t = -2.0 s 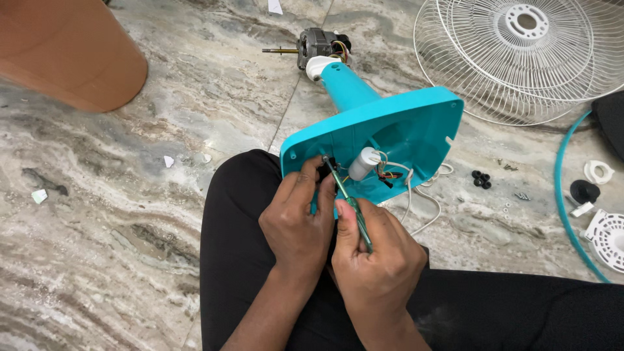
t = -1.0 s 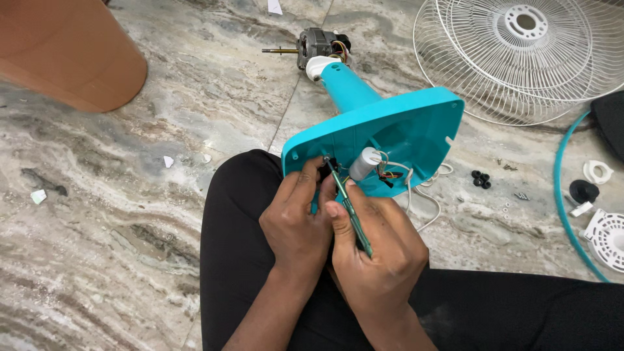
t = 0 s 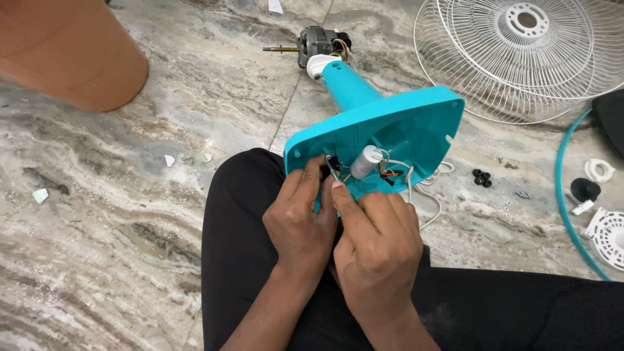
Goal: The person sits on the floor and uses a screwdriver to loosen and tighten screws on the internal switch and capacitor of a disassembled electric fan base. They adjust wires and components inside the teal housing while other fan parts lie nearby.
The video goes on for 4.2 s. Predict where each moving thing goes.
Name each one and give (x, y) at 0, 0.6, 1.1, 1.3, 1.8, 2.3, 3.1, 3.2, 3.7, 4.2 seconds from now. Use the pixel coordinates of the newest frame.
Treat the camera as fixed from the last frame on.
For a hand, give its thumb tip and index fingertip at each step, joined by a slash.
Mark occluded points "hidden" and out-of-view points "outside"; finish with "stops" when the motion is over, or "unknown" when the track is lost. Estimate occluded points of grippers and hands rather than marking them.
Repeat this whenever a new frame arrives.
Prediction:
green-handled screwdriver: (338, 181) (357, 206) (354, 205) (356, 203) (348, 196) (340, 181) (353, 199) (354, 199) (352, 203) (351, 194)
right hand: (344, 201)/(339, 184) (345, 203)/(362, 192) (339, 202)/(362, 191) (340, 200)/(363, 189) (336, 197)/(353, 189) (335, 199)/(341, 186) (343, 199)/(340, 184) (344, 200)/(340, 184) (328, 203)/(355, 192) (341, 198)/(351, 203)

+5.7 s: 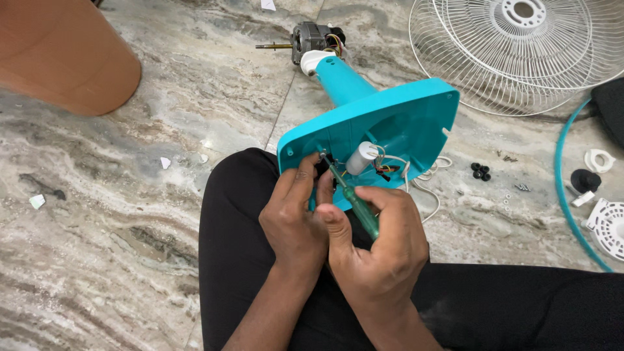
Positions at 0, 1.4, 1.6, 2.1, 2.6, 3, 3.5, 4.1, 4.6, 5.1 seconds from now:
green-handled screwdriver: (351, 197) (344, 192) (354, 187) (333, 203) (343, 194) (342, 194) (345, 197) (345, 196) stops
right hand: (326, 202)/(359, 197) (334, 202)/(341, 195) (357, 193)/(350, 187) (315, 210)/(334, 209) (339, 197)/(346, 195) (320, 227)/(346, 185) (333, 208)/(366, 204) (326, 222)/(347, 212) (341, 222)/(347, 212) (336, 224)/(357, 213)

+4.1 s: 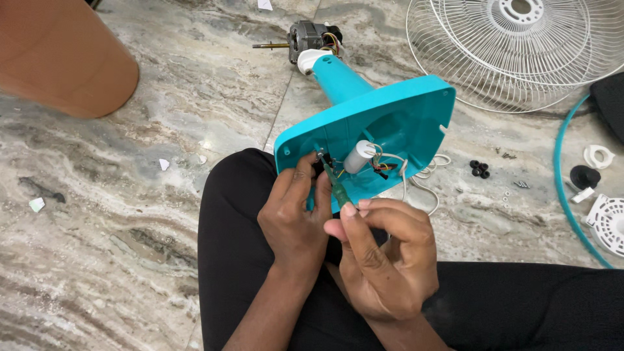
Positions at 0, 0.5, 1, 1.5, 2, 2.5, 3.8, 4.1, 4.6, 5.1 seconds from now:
green-handled screwdriver: (341, 195) (341, 196) (336, 195) (334, 196) (340, 197) (342, 197) (357, 184) (349, 183) stops
right hand: (323, 221)/(343, 210) (338, 221)/(343, 210) (333, 223)/(353, 211) (339, 214)/(343, 209) (322, 226)/(340, 215) (318, 234)/(339, 215) (323, 164)/(335, 158) (320, 159)/(329, 158) stops

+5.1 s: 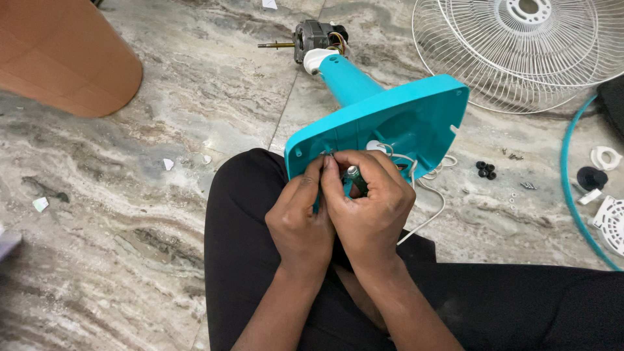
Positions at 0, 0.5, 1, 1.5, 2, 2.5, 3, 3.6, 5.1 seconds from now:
green-handled screwdriver: (356, 181) (356, 182) (362, 186) (395, 193) (482, 201) (523, 197) (490, 194) (492, 190) (496, 186)
teal fan base with motor: (380, 131) (380, 130) (379, 130) (374, 132) (369, 138) stops
small silver screw: (330, 155) (331, 155) (333, 158) (359, 170) hidden hidden hidden hidden hidden
left hand: (331, 175)/(321, 155) (329, 176)/(322, 156) (330, 175)/(320, 157) (340, 179)/(338, 164) (441, 197)/(451, 182) (486, 206)/(493, 193) (479, 192)/(481, 191) (475, 192)/(475, 193) (477, 192)/(478, 187)
right hand: (328, 159)/(335, 157) (330, 159)/(338, 153) (335, 163)/(339, 155) (361, 175)/(361, 170) (447, 187)/(445, 182) (502, 204)/(506, 203) (475, 205)/(486, 210) (481, 197)/(493, 204) (486, 190)/(497, 192)

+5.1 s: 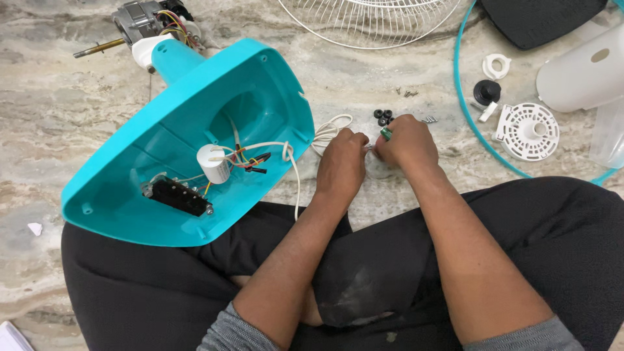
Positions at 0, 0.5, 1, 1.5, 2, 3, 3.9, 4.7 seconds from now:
green-handled screwdriver: (386, 135) (391, 114) (361, 131) (274, 200) (273, 207) (255, 219) (241, 233) (234, 236)
teal fan base with motor: (200, 137) (200, 137) (212, 138) (231, 126) (247, 122) (229, 126) stops
left hand: (365, 148)/(366, 143) (363, 154)/(366, 142) (213, 208)/(158, 204) (227, 225)/(188, 203) (223, 205)/(219, 189) (160, 223)/(202, 198) (163, 221)/(205, 192) (219, 214)/(206, 191)
right hand: (379, 142)/(390, 140) (376, 115)/(385, 120) (366, 122)/(372, 127) (275, 205)/(277, 201) (272, 210)/(277, 203) (255, 228)/(259, 211) (238, 239)/(238, 225) (228, 244)/(230, 222)

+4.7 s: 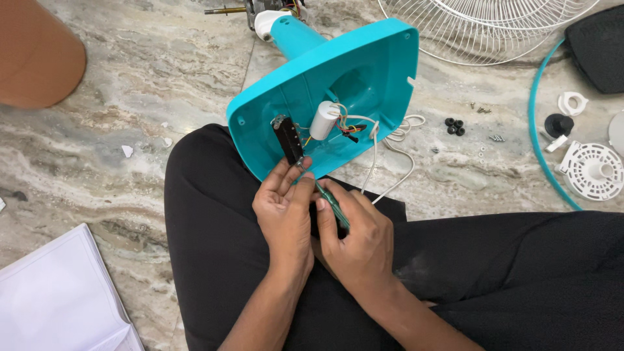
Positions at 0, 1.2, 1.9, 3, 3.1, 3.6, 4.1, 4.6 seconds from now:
green-handled screwdriver: (327, 196) (315, 182) (312, 179) (332, 190) (329, 188) (317, 182) (321, 195) (316, 181)
left hand: (309, 175)/(295, 154) (295, 180)/(297, 153) (297, 184)/(297, 154) (311, 173)/(293, 154) (309, 173)/(300, 153) (298, 183)/(293, 154) stops
right hand: (320, 201)/(325, 182) (330, 201)/(320, 180) (316, 197)/(319, 185) (338, 190)/(341, 180) (333, 190)/(338, 179) (324, 201)/(319, 196) (314, 199)/(325, 192) (316, 197)/(321, 193)

